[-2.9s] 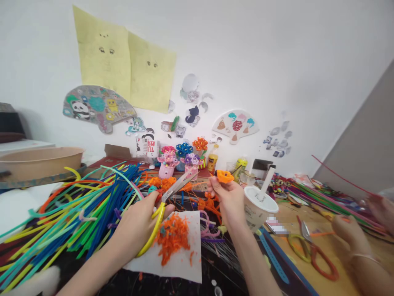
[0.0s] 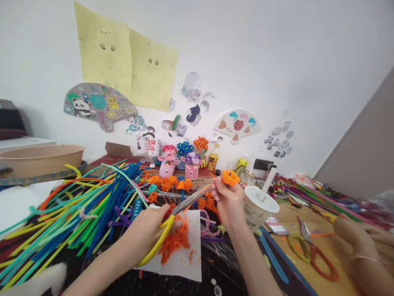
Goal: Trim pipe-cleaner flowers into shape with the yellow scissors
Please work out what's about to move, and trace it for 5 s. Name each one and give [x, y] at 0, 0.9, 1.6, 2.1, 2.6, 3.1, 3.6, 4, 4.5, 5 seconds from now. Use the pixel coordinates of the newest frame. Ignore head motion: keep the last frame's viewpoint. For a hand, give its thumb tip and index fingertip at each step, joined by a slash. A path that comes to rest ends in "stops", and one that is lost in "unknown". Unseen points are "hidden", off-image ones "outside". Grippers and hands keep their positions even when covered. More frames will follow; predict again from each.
yellow-handled scissors: [171, 215] [170, 216] [162, 201] [154, 197] [154, 198] [155, 196] [157, 197] [159, 197] [161, 198] [162, 199]
orange pipe-cleaner flower: [230, 178] [232, 179] [222, 178] [214, 182] [217, 200] [213, 207] [211, 212] [207, 218] [207, 223] [207, 224]
left hand: [180, 220]/[167, 227] [181, 222]/[167, 233] [174, 200]/[172, 218] [173, 198]/[165, 217] [173, 195]/[164, 217] [172, 197]/[164, 217] [176, 199]/[167, 216] [176, 201]/[164, 219] [178, 202]/[166, 219] [177, 204]/[166, 218]
right hand: [215, 179]/[217, 182] [216, 179]/[218, 183] [209, 179]/[210, 184] [199, 184]/[199, 186] [273, 236]/[274, 239] [265, 234]/[266, 243] [265, 232]/[266, 242] [264, 233]/[265, 242] [267, 234]/[267, 242] [267, 234]/[268, 242]

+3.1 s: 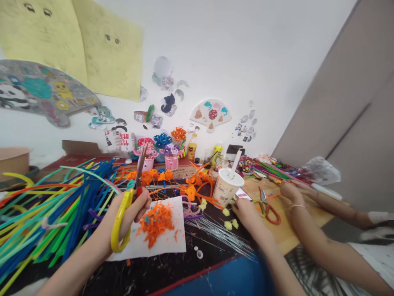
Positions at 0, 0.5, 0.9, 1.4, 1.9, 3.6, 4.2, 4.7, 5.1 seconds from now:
yellow-handled scissors: [133, 192] [136, 194] [137, 193] [140, 193] [141, 194] [143, 199] [144, 197] stops
orange pipe-cleaner flower: [191, 192] [189, 197] [187, 203] [186, 207] stops
left hand: [152, 190]/[145, 210] [155, 191]/[148, 209] [155, 193]/[146, 212] [157, 194]/[148, 212] [156, 196]/[147, 211] [157, 198]/[150, 212] [158, 202]/[151, 213] stops

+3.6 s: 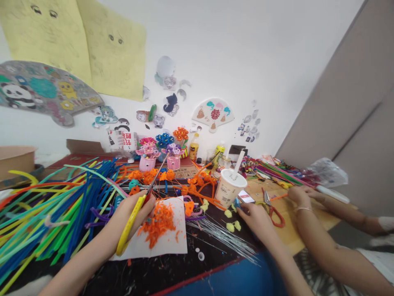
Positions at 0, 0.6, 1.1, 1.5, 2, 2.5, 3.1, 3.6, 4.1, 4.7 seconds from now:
left hand: [159, 198]/[152, 212] [159, 202]/[152, 213] [160, 203]/[152, 213] stops

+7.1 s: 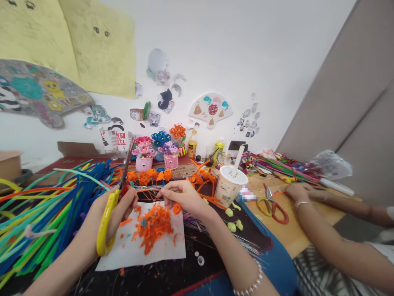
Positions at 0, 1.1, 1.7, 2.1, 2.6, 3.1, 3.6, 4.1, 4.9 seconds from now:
yellow-handled scissors: [118, 192] [117, 202] [116, 206] [116, 206] [115, 207] [113, 204] [109, 193] [124, 196] [98, 196]
orange pipe-cleaner flower: [177, 208] hidden [197, 171] [196, 170] [194, 184] [188, 191] [184, 198] [153, 218] [150, 220]
left hand: [139, 188]/[133, 207] [120, 202]/[115, 195] [120, 207]/[113, 206] [120, 208]/[109, 213] [122, 209]/[104, 217] [116, 212]/[111, 200] [109, 196]/[103, 191] [151, 196]/[138, 200] [129, 187]/[118, 197]
right hand: [161, 191]/[157, 199] [180, 179]/[172, 182] [188, 180]/[176, 184] [188, 179]/[178, 183] [186, 179]/[179, 183] [183, 180]/[177, 183] [176, 176]/[176, 178] [145, 208]/[145, 208] [136, 227]/[135, 229]

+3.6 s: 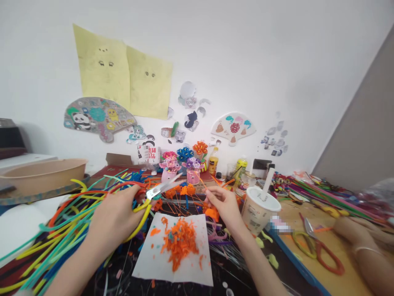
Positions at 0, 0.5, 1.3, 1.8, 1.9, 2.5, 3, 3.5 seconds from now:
yellow-handled scissors: [148, 199] [164, 204] [145, 201] [150, 201] [150, 201] [162, 204] [170, 209] [172, 218]
orange pipe-cleaner flower: [212, 214] [186, 229] [184, 230] [188, 250] [187, 256] [182, 239] [186, 210] [186, 233]
left hand: [148, 202]/[143, 197] [186, 207]/[174, 209] [168, 196]/[158, 203] [172, 200]/[166, 206] [174, 202]/[167, 205] [174, 204]/[165, 209] [174, 208]/[164, 215] [187, 218]/[181, 224]
right hand: [205, 191]/[204, 193] [178, 218]/[178, 218] [172, 235]/[170, 237] [179, 229]/[167, 242] [178, 233]/[169, 240] [184, 214]/[186, 218] [197, 194]/[195, 197] [189, 207]/[189, 212]

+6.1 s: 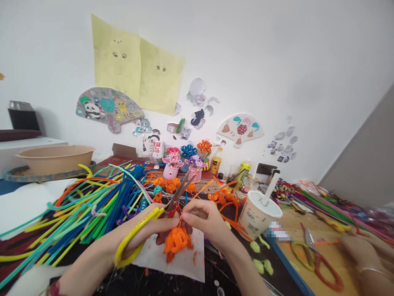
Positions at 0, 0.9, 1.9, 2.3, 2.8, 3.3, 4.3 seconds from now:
yellow-handled scissors: [163, 210] [173, 214] stops
orange pipe-cleaner flower: [177, 239] [183, 217] [184, 219] stops
left hand: [182, 219]/[175, 233] [176, 216]/[164, 219] [176, 218]/[162, 224] [177, 218]/[165, 224] [175, 218]/[163, 225] [175, 219]/[167, 220] [179, 219]/[167, 226]
right hand: [183, 216]/[183, 218] [197, 202]/[194, 211] [197, 204]/[196, 214] [198, 204]/[196, 212] [198, 203]/[196, 214] [198, 203]/[194, 211] [195, 205]/[192, 212]

